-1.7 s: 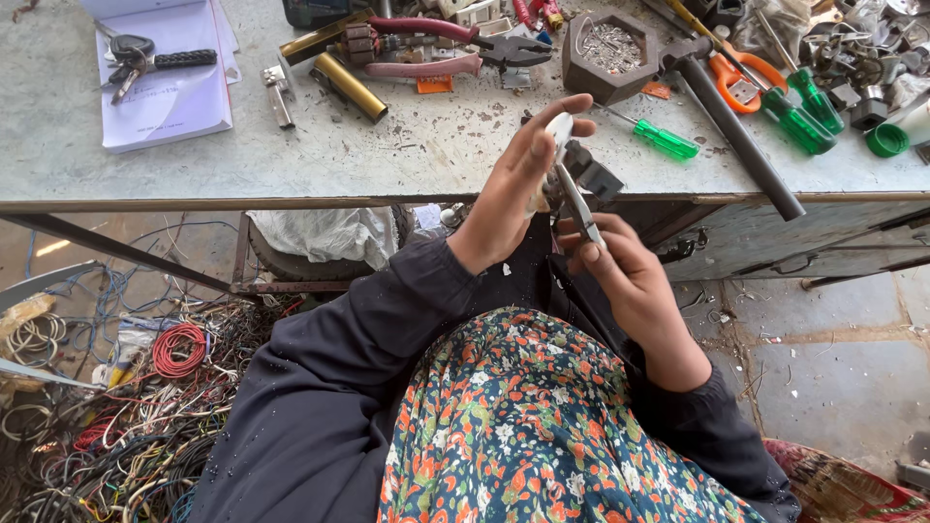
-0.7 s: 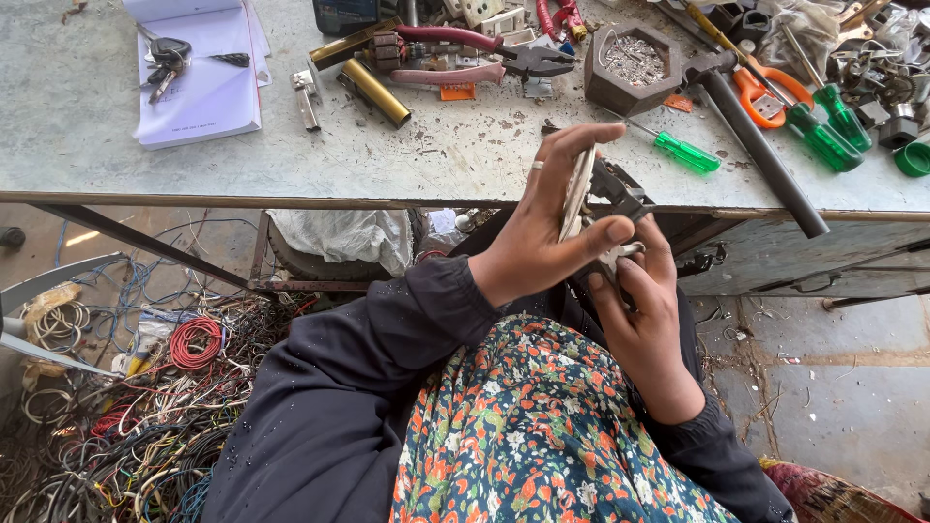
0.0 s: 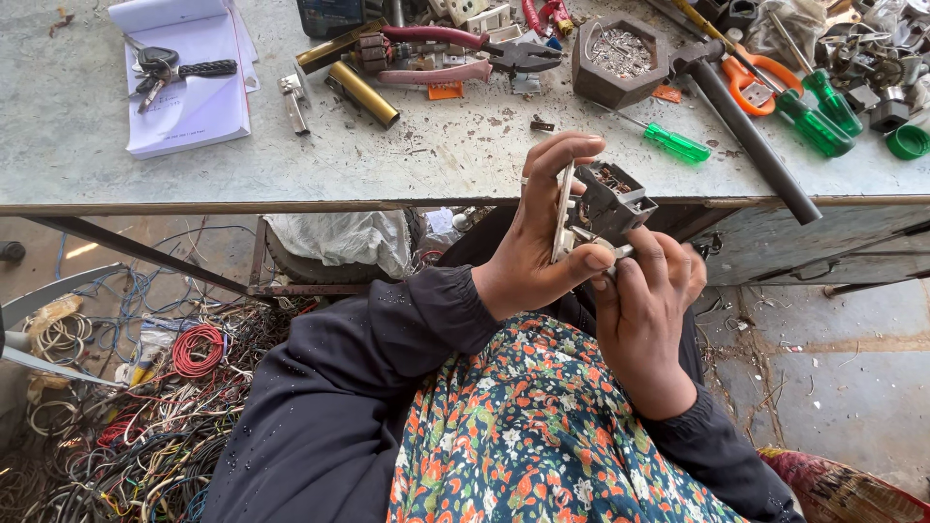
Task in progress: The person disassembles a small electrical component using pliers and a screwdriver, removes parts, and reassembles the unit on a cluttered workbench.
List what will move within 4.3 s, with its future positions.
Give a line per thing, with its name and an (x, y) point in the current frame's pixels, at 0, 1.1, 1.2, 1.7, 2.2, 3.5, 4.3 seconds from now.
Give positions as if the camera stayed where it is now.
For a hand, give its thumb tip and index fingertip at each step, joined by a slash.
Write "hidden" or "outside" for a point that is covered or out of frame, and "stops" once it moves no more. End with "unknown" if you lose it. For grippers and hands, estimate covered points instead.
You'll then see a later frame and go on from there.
steel long-nose pliers: (602, 247) (585, 249) (584, 249) (584, 248) (602, 254) (637, 239) (641, 240)
left hand: (603, 262)/(582, 148) (567, 173)/(620, 160) (568, 169)/(621, 163) (568, 166)/(630, 183) (586, 188)/(634, 172) (612, 246)/(621, 166) (627, 249)/(620, 168)
right hand: (600, 275)/(611, 259) (620, 264)/(611, 313) (619, 262)/(613, 313) (619, 265)/(613, 317) (609, 273)/(606, 311) (622, 265)/(625, 274) (632, 258)/(640, 269)

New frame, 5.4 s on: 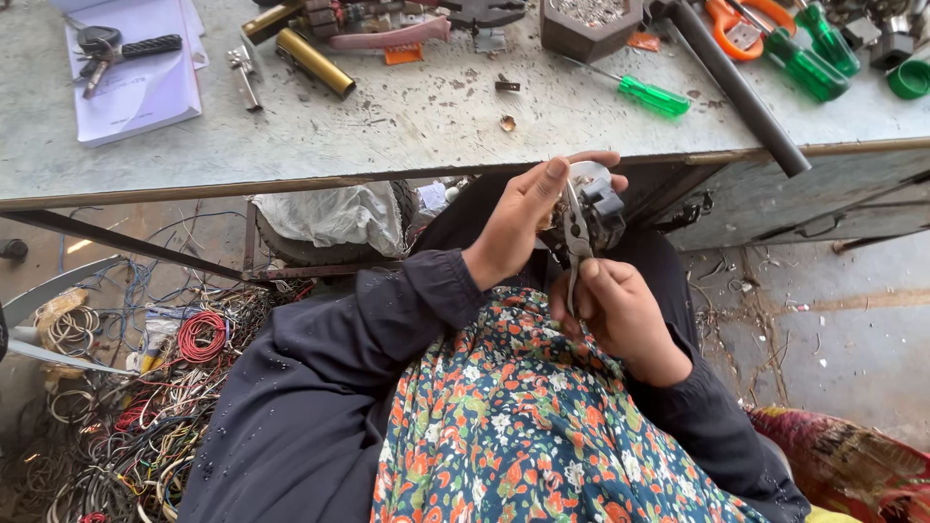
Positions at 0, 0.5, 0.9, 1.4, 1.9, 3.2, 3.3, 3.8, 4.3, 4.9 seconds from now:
steel long-nose pliers: (577, 237) (591, 224) (584, 244) (578, 243) (578, 239) (576, 250) (577, 252) (586, 237) (591, 243) (580, 236)
round white electrical component with black block: (584, 205) (580, 208) (559, 158) (574, 181) (569, 194) (564, 178) (568, 177) (579, 195) stops
left hand: (552, 165)/(603, 161) (553, 152)/(612, 161) (507, 130)/(564, 98) (580, 252)/(581, 135) (601, 278)/(576, 152) (583, 210)/(580, 123) (595, 221)/(579, 124) (615, 247)/(594, 148) (599, 220)/(598, 151) (552, 158)/(607, 148)
right hand: (597, 261)/(592, 309) (616, 246)/(606, 296) (580, 280)/(541, 286) (566, 280)/(549, 257) (575, 270)/(573, 250) (568, 281)/(538, 278) (566, 280)/(538, 277) (570, 271)/(574, 256) (583, 270)/(574, 272) (576, 272)/(549, 261)

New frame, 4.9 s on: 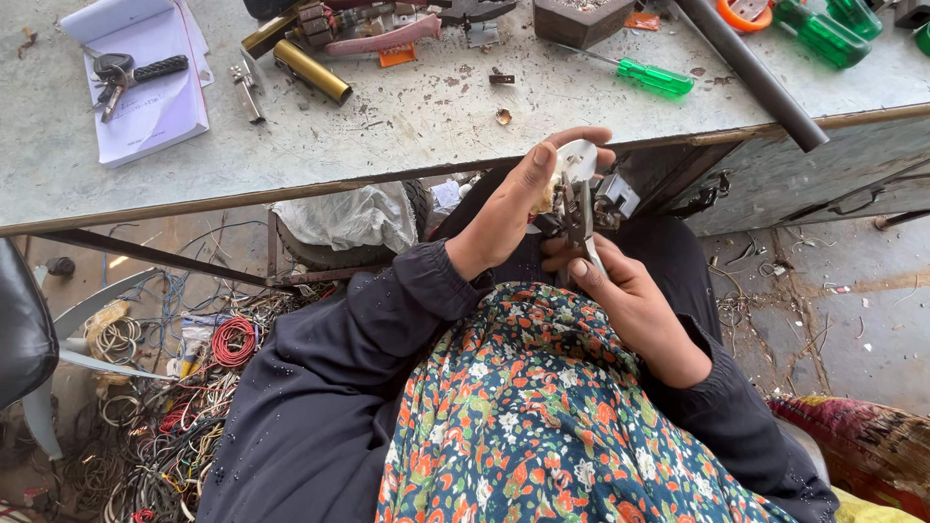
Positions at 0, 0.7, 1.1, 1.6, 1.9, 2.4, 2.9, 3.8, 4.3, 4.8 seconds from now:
steel long-nose pliers: (581, 227) (593, 245) (580, 224) (587, 225) (591, 240) (592, 236) (574, 200) (564, 210) (579, 208) (503, 137)
round white electrical component with black block: (577, 182) (573, 191) (570, 183) (567, 190) (568, 191) (570, 184) (559, 148) (531, 170) (528, 162) (474, 90)
left hand: (540, 149)/(601, 135) (597, 219)/(582, 136) (555, 176)/(578, 135) (608, 235)/(580, 137) (603, 224)/(582, 136) (593, 201)/(590, 141) (514, 121)/(568, 89) (572, 220)/(545, 116) (561, 187)/(540, 104) (483, 86)/(476, 36)
right hand: (579, 263)/(552, 254) (581, 259)/(585, 251) (574, 259)/(564, 267) (567, 265)/(572, 248) (576, 262)/(578, 268) (579, 260)/(570, 281) (574, 243)/(551, 251) (542, 251)/(549, 235) (562, 227)/(562, 252) (498, 155)/(516, 198)

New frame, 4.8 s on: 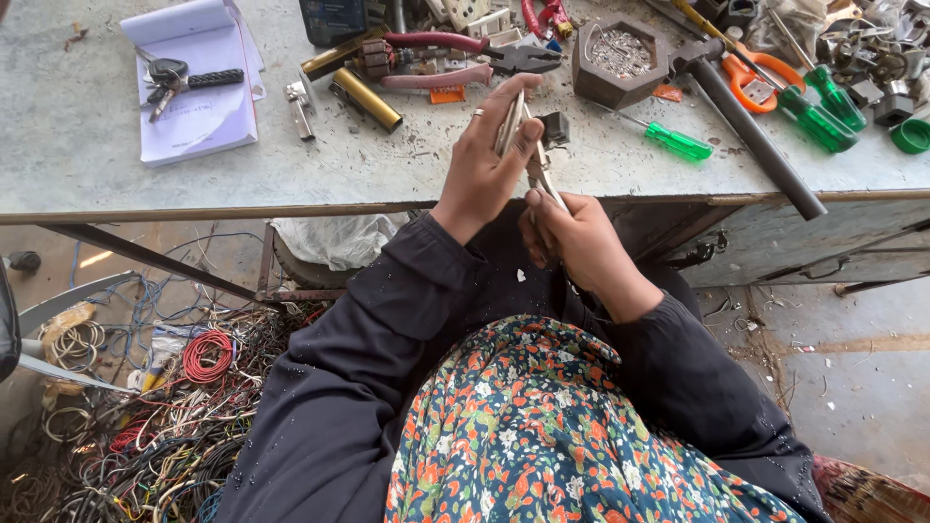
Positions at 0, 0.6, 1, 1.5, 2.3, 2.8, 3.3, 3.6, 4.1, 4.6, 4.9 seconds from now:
steel long-nose pliers: (541, 174) (543, 156) (600, 137) (580, 165) (617, 167) (667, 158) (678, 175) (689, 195) (708, 206) (709, 215) (711, 219)
round white electrical component with black block: (523, 131) (458, 99) (482, 129) (460, 130) stops
tiny metal terminal piece: hidden hidden hidden (555, 137) (571, 144) (615, 217) (638, 224) (631, 240) (639, 247) (638, 253) (638, 257)
left hand: (534, 129)/(527, 85) (410, 67)/(442, 43) (494, 96)/(477, 61) (549, 151)/(545, 130) (564, 154)/(565, 149) (594, 219)/(591, 206) (605, 215)/(605, 203) (619, 241)/(618, 226) (623, 250)/(631, 236) (623, 256)/(631, 245) (623, 262)/(630, 249)
right hand: (535, 190)/(547, 230) (550, 180)/(551, 216) (595, 175)/(587, 158) (570, 217)/(554, 204) (598, 216)/(583, 197) (634, 217)/(630, 215) (659, 226)/(642, 220) (643, 244)/(643, 228) (647, 253)/(655, 244) (639, 260)/(650, 252) (642, 265)/(653, 254)

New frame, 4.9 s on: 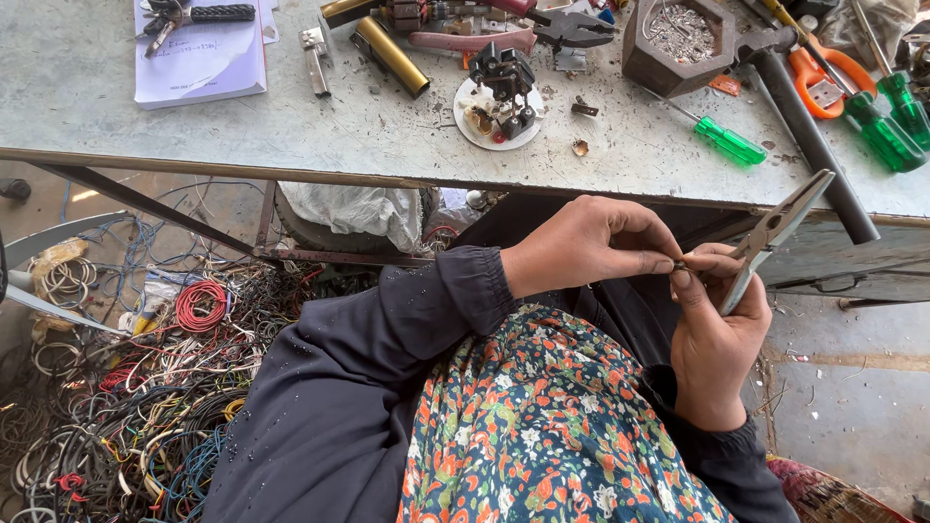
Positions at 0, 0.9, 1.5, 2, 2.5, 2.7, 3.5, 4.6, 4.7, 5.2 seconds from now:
steel long-nose pliers: (767, 232) (684, 270) (679, 277) (674, 277) (675, 274) (674, 273) (698, 283) (692, 285) (692, 284) (680, 285)
tiny metal terminal piece: (679, 264) (672, 215) (682, 244) (672, 244) (672, 245) (671, 246) (691, 262) (687, 267) (686, 267) (677, 263)
left hand: (663, 269)/(672, 254) (653, 220)/(664, 208) (662, 249)/(676, 233) (660, 257)/(671, 233) (665, 258)/(661, 236) (660, 257)/(660, 236) (659, 268)/(654, 246) (660, 261)/(665, 243) (664, 267)/(658, 249) (666, 271)/(672, 254)
right hand: (680, 272)/(694, 262) (637, 303)/(646, 257) (633, 301)/(657, 260) (639, 301)/(647, 273) (646, 304)/(632, 287) (647, 306)/(628, 291) (671, 317)/(644, 297) (665, 325)/(637, 304) (664, 324)/(637, 304) (648, 322)/(630, 301)

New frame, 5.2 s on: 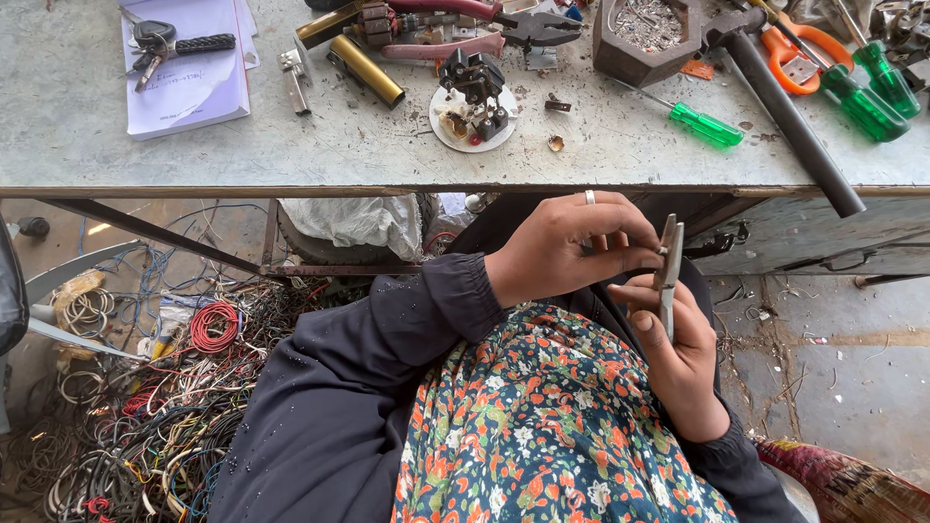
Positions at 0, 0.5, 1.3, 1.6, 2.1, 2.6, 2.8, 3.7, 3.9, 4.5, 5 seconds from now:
steel long-nose pliers: (668, 273) (668, 272) (676, 268) (683, 271) (688, 266) (689, 260) (679, 263) (656, 275) (679, 229) (610, 115) (610, 115)
tiny metal terminal piece: (661, 251) (659, 247) (642, 200) (644, 203) (646, 214) (650, 225) (653, 221) (651, 215) (622, 176) (596, 136) (615, 169)
small green-handled screwdriver: (696, 122) (696, 122) (696, 122) (696, 122) (696, 122) (696, 122) (696, 122) (696, 122) (696, 122) (688, 111) (699, 241)
left hand: (648, 260)/(652, 242) (648, 255)/(653, 240) (624, 206)/(638, 190) (627, 205)/(652, 186) (630, 216)/(651, 198) (633, 234)/(645, 213) (633, 229)/(647, 208) (638, 224)/(645, 213) (613, 182)/(624, 163) (578, 146)/(598, 119) (595, 170)/(613, 159)
right hand: (638, 312)/(620, 293) (633, 305)/(621, 286) (635, 305)/(623, 283) (634, 306)/(628, 268) (637, 304)/(630, 268) (641, 300)/(629, 270) (636, 301)/(627, 272) (626, 305)/(617, 277) (649, 257)/(652, 237) (673, 104)/(684, 95) (713, 258)/(702, 224)

